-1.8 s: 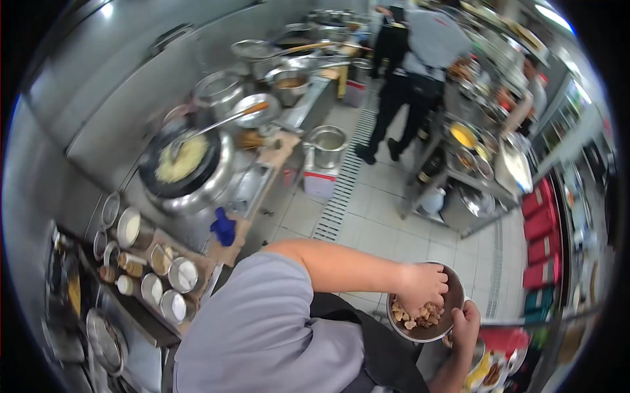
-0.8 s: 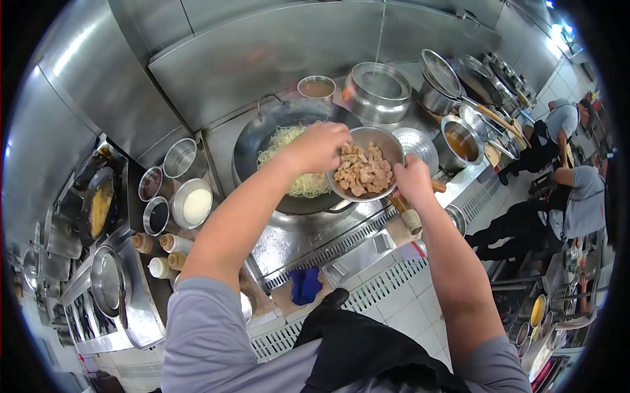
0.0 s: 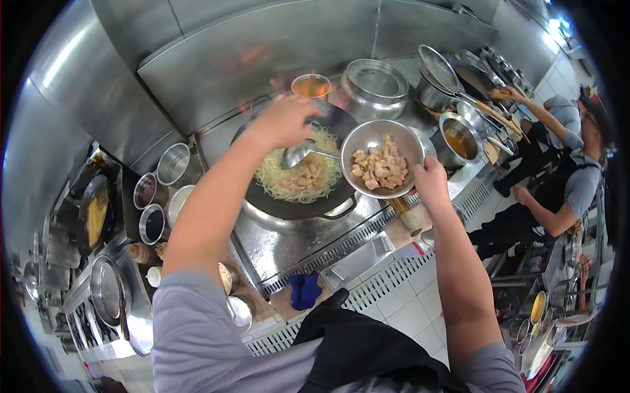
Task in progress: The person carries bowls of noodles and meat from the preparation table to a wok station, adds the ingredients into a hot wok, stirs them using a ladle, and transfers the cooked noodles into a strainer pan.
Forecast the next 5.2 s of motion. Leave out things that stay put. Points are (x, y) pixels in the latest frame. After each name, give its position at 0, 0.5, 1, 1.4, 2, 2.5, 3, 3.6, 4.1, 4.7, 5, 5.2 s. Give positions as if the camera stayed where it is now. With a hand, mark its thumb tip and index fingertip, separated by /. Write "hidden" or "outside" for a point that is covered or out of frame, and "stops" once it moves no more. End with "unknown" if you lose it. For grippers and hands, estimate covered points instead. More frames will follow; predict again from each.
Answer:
steel bowl of meat pieces: (382, 159) (422, 201) (470, 345) outside outside outside outside outside outside outside outside outside
left hand: (310, 131)/(317, 121) (301, 138)/(305, 123) (429, 264)/(433, 258) outside outside outside outside outside outside unknown
right hand: (418, 167)/(417, 170) (446, 223)/(442, 220) (472, 371)/(474, 364) outside outside outside outside outside outside outside outside outside

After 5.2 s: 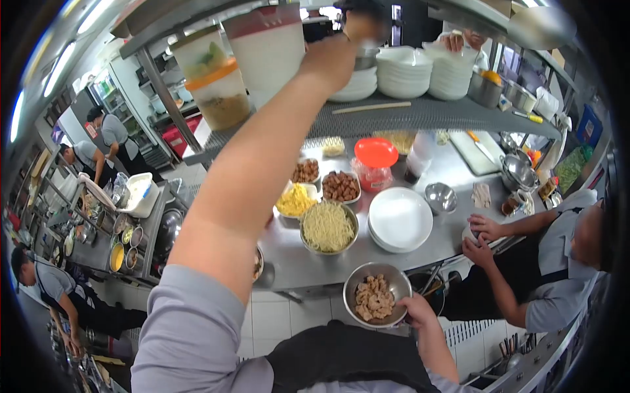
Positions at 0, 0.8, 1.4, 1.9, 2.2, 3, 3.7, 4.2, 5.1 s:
steel bowl of meat pieces: (377, 295) (356, 285) (369, 287) (380, 261) (393, 213) (342, 205) (372, 177) (352, 197) (330, 235)
empty steel bowl: (362, 54) (342, 61) stops
steel bowl of mixed vegetables: (256, 263) (246, 262) (265, 244) stops
steel bowl of noodles: (328, 227) (328, 227) (328, 227) (315, 194) (321, 217) (280, 202) (313, 220) (285, 213) (321, 222)
left hand: (350, 57)/(348, 51) (231, 269)/(233, 270) (303, 240)/(302, 245) (287, 203)/(291, 207) (298, 223)/(300, 227) (255, 219)/(261, 219) (291, 233)/(293, 238) (257, 222)/(259, 229) (285, 234)/(286, 236)
right hand: (399, 303)/(394, 297) (381, 286)/(378, 283) (392, 290)/(389, 285) (406, 264)/(403, 256) (419, 221)/(419, 208) (367, 205)/(368, 193) (399, 184)/(402, 170) (378, 205)/(377, 200) (361, 210)/(359, 219)

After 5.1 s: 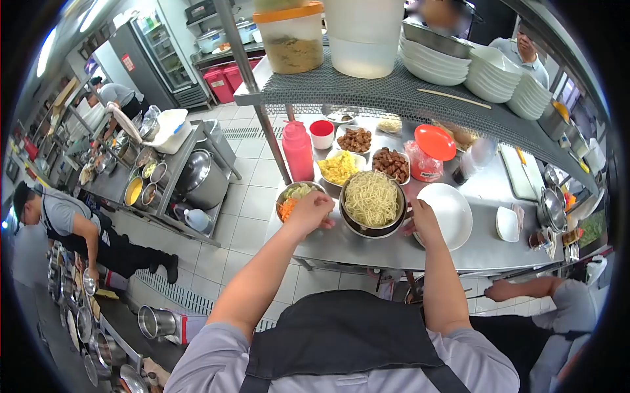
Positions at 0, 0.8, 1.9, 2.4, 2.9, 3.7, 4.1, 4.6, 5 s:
left hand: (332, 204)/(331, 204) (191, 370)/(204, 373) outside outside outside outside outside outside outside
right hand: (412, 198)/(406, 206) (201, 227)/(198, 221) outside (132, 391)/outside outside outside (130, 384)/(128, 389) (135, 391)/outside outside

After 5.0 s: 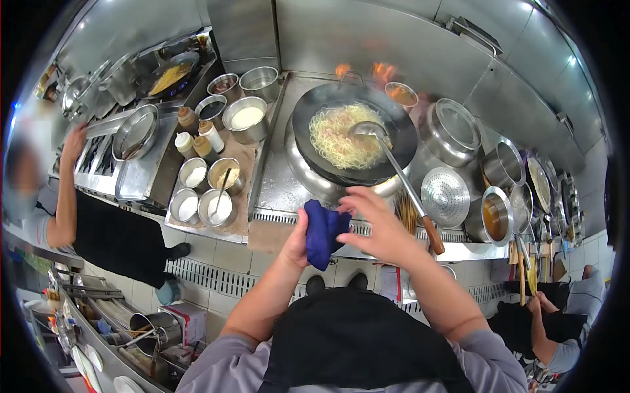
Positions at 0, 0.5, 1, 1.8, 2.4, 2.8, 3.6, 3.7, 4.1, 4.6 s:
blue cloth: (324, 233) (354, 226) (347, 225) (342, 250) (334, 244) (342, 250) (355, 192) stops
steel ladle with wooden handle: (401, 177) (401, 177) (401, 177) (401, 177) (401, 177) (401, 177) (402, 178) (410, 177) (383, 144) (400, 169)
left hand: (297, 207)/(344, 209) (333, 234)/(334, 200) (329, 198)/(329, 199) (328, 245)/(323, 231) (306, 243)/(306, 222) (329, 236)/(333, 236) (343, 172)/(357, 182) (351, 172)/(362, 181) (354, 173)/(354, 173) (351, 175)/(352, 176)
right hand: (354, 228)/(355, 206) (368, 217)/(364, 199) (368, 235)/(372, 227) (345, 241)/(335, 240) (361, 234)/(352, 234) (354, 241)/(345, 234) (417, 226)/(421, 210) (421, 220)/(425, 206) (384, 166)/(386, 169) (403, 203)/(403, 201)

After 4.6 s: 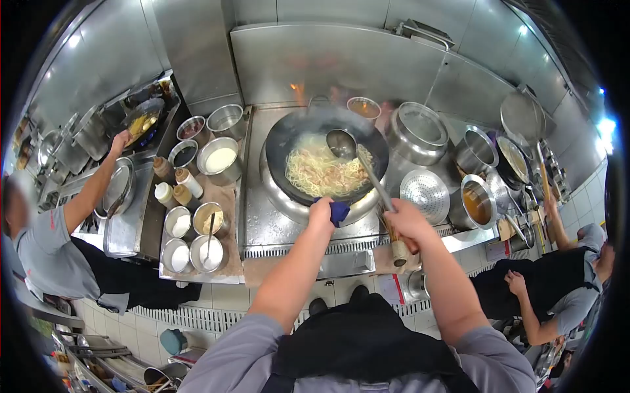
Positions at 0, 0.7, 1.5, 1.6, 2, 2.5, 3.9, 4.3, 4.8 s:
blue cloth: (338, 211) (332, 211) (334, 208) (334, 211) (331, 227) (356, 255) (397, 243) (400, 238) (409, 222)
steel ladle with wooden handle: (376, 184) (402, 185) (406, 184) (411, 178) (397, 106) (402, 128) (442, 155) (445, 157) (458, 158)
large black wok: (327, 155) (326, 153) (326, 152) (326, 154) (327, 164) (343, 179) (386, 179) (389, 176) (401, 163)
left hand: (331, 198)/(331, 199) (321, 196)/(332, 201) (331, 194)/(333, 195) (331, 196)/(331, 197) (329, 215)/(330, 213) (355, 245)/(352, 242) (400, 233)/(394, 225) (403, 229)/(397, 220) (412, 213)/(408, 208)
right hand: (386, 215)/(385, 213) (419, 228)/(422, 211) (425, 230)/(428, 214) (429, 220)/(431, 205) (418, 133)/(417, 132) (433, 146)/(429, 145) (459, 174)/(456, 172) (461, 176)/(459, 176) (473, 181)/(468, 179)

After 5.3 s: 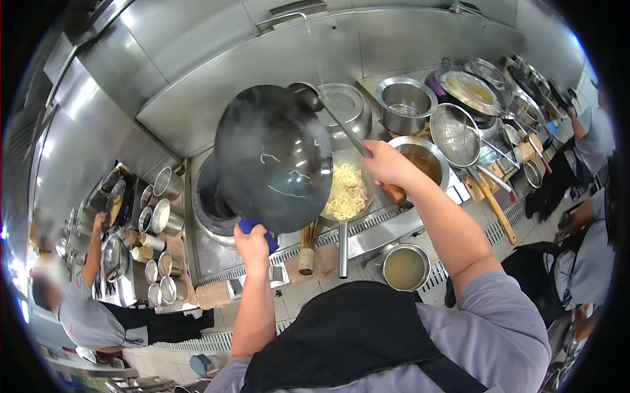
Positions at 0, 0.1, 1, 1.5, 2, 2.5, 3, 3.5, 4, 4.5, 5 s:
blue cloth: (260, 234) (255, 236) (251, 233) (255, 231) (251, 230) (230, 233) (211, 253) (218, 245) (221, 243) (218, 268) (221, 245)
steel ladle with wooden handle: (350, 136) (339, 128) (355, 178) (368, 201) (393, 209) (374, 201) (420, 211) (386, 214) (245, 222) (350, 191) (401, 196)
large black wok: (274, 159) (266, 160) (265, 166) (272, 167) (270, 167) (256, 168) (226, 196) (229, 188) stops
left hand: (259, 227)/(254, 220) (256, 227)/(251, 221) (250, 225)/(244, 221) (254, 223)/(248, 219) (249, 223)/(244, 219) (228, 224)/(225, 218) (206, 240)/(207, 241) (213, 233)/(215, 236) (208, 228)/(221, 236) (207, 256)/(220, 257) (208, 227)/(223, 229)
right hand: (365, 162)/(363, 158) (362, 160)/(362, 147) (399, 221)/(386, 196) (410, 242)/(399, 219) (438, 242)/(427, 224) (422, 235)/(412, 215) (418, 247)/(421, 244) (397, 232)/(391, 235) (262, 254)/(264, 250) (350, 224)/(352, 229) (403, 217)/(401, 221)

